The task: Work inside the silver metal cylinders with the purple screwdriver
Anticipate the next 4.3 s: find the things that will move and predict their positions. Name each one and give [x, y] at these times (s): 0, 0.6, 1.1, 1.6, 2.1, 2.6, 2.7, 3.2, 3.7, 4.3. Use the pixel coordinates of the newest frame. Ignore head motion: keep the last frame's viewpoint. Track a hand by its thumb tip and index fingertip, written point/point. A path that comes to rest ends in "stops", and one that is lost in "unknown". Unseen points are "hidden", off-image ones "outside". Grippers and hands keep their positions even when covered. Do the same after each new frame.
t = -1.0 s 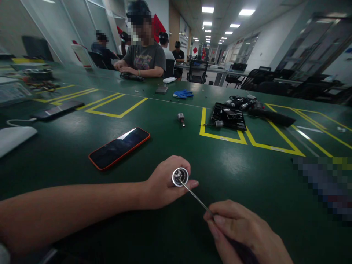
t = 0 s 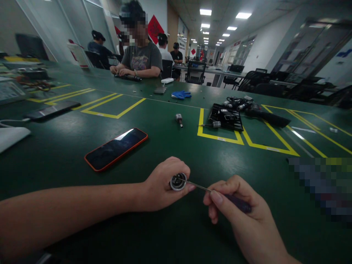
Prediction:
purple-handled screwdriver: [217, 194] [222, 202] [227, 203] [272, 204] [295, 206] [291, 196] [288, 195] [286, 193] [288, 193] [281, 180]
silver metal cylinder: [178, 181] [179, 181] [179, 180] [184, 164] [226, 138] [227, 135] stops
silver metal cylinder: [179, 118] [179, 118] [179, 118] [179, 118] [179, 118] [179, 118] [179, 118] hidden hidden [188, 158]
left hand: [191, 185]/[185, 184] [191, 186]/[184, 186] [193, 190]/[185, 185] [201, 179]/[197, 167] [243, 144]/[238, 135] unknown
right hand: [212, 194]/[216, 199] [217, 206]/[219, 209] [225, 205]/[231, 213] [282, 200]/[294, 210] [308, 200]/[320, 208] [299, 190]/[312, 196] [295, 188]/[308, 194] [302, 189]/[313, 193] [300, 188]/[312, 193] [294, 179]/[305, 184]

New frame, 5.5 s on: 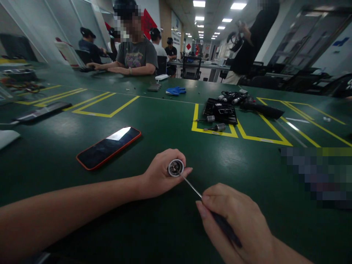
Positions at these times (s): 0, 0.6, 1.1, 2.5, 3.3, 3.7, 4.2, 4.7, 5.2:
purple-handled screwdriver: [210, 206] [204, 205] [204, 206] [203, 195] [203, 190] stops
left hand: [188, 170]/[182, 169] [185, 169]/[181, 170] [185, 169]/[180, 169] [185, 172]/[178, 174] stops
right hand: [201, 208]/[199, 214] [198, 206]/[193, 211] [198, 205]/[194, 209] [201, 198]/[196, 204] [202, 193]/[200, 197] [204, 196]/[201, 198] [203, 197]/[199, 199] [204, 193]/[201, 196] [201, 194]/[199, 195]

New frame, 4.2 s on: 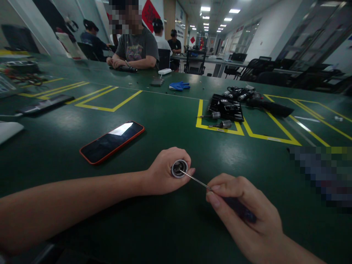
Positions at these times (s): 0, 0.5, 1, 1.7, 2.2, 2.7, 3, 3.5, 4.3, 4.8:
purple-handled screwdriver: [217, 194] [219, 191] [217, 191] [221, 195] [219, 192] [220, 193] [223, 193] [206, 160] [218, 183] [217, 189]
silver metal cylinder: [180, 169] [180, 168] [180, 169] [180, 168] [181, 168] [181, 168] [181, 167] [173, 172] [170, 175] [173, 174]
left hand: [193, 171]/[186, 173] [192, 171]/[186, 173] [193, 170]/[186, 173] [193, 170]/[186, 173] [194, 169]/[187, 173] [194, 169]/[187, 173] [195, 169]/[188, 171] [191, 180]/[185, 176] [186, 181]/[178, 180] [188, 179]/[181, 178]
right hand: [216, 198]/[214, 202] [217, 194]/[216, 198] [214, 195]/[213, 197] [218, 195]/[216, 200] [216, 196]/[214, 197] [216, 195]/[215, 198] [212, 197]/[211, 198] [187, 167]/[186, 170] [196, 185]/[195, 188] [194, 187]/[192, 187]

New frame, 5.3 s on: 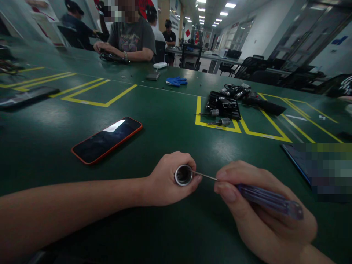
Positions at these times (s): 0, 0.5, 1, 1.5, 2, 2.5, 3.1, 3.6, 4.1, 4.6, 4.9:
purple-handled screwdriver: [241, 189] [239, 187] [232, 170] [235, 173] [229, 167] [240, 173] [235, 180] [235, 203] [241, 178] [239, 188] [242, 189]
right hand: [216, 190]/[216, 188] [218, 184]/[216, 186] [219, 165]/[217, 174] [220, 170]/[218, 175] [222, 161]/[221, 167] [227, 170]/[224, 174] [222, 178]/[221, 181] [218, 196]/[214, 203] [224, 178]/[222, 184] [221, 187]/[221, 191] [223, 189]/[223, 193]

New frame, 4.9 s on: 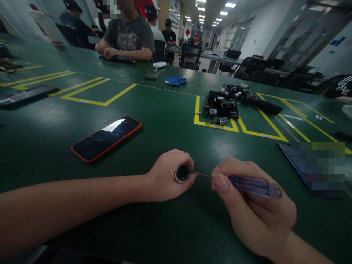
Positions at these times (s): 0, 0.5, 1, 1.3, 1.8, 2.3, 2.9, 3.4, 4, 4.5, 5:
purple-handled screwdriver: [232, 181] [230, 186] [233, 189] [231, 191] [228, 191] [205, 216] [198, 216] [224, 180] [220, 158] [218, 159] [213, 164]
silver metal cylinder: [183, 173] [183, 173] [182, 172] [182, 171] [182, 171] [179, 165] [179, 164] [181, 169] [178, 172] stops
left hand: [196, 176]/[189, 175] [196, 176]/[189, 176] [195, 175]/[188, 175] [195, 175]/[187, 175] [195, 175]/[187, 175] [191, 165]/[184, 167] [192, 164]/[184, 164] [197, 174]/[188, 171] [200, 181]/[190, 176] stops
right hand: [215, 182]/[214, 185] [211, 186]/[209, 189] [214, 189]/[212, 190] [213, 189]/[210, 189] [211, 187]/[205, 189] [192, 205]/[190, 210] [188, 208]/[184, 208] [206, 181]/[205, 179] [192, 159]/[196, 165] [193, 161]/[196, 163] [192, 166]/[192, 167]

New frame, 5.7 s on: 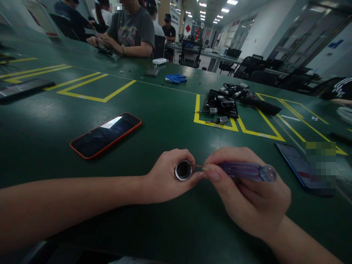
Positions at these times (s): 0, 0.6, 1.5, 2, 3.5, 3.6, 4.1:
purple-handled screwdriver: [227, 169] [233, 187] [229, 183] [235, 187] [235, 182] [235, 183] [234, 187]
left hand: [202, 175]/[192, 173] [197, 168]/[190, 169] [196, 170]/[191, 172] [198, 170]/[191, 171] [199, 173]/[191, 174] [199, 172]/[191, 173] [199, 169]/[192, 171]
right hand: [208, 173]/[210, 174] [218, 184]/[215, 189] [211, 180]/[208, 185] [219, 184]/[217, 192] [216, 180]/[211, 183] [218, 179]/[213, 182] [220, 182]/[214, 190]

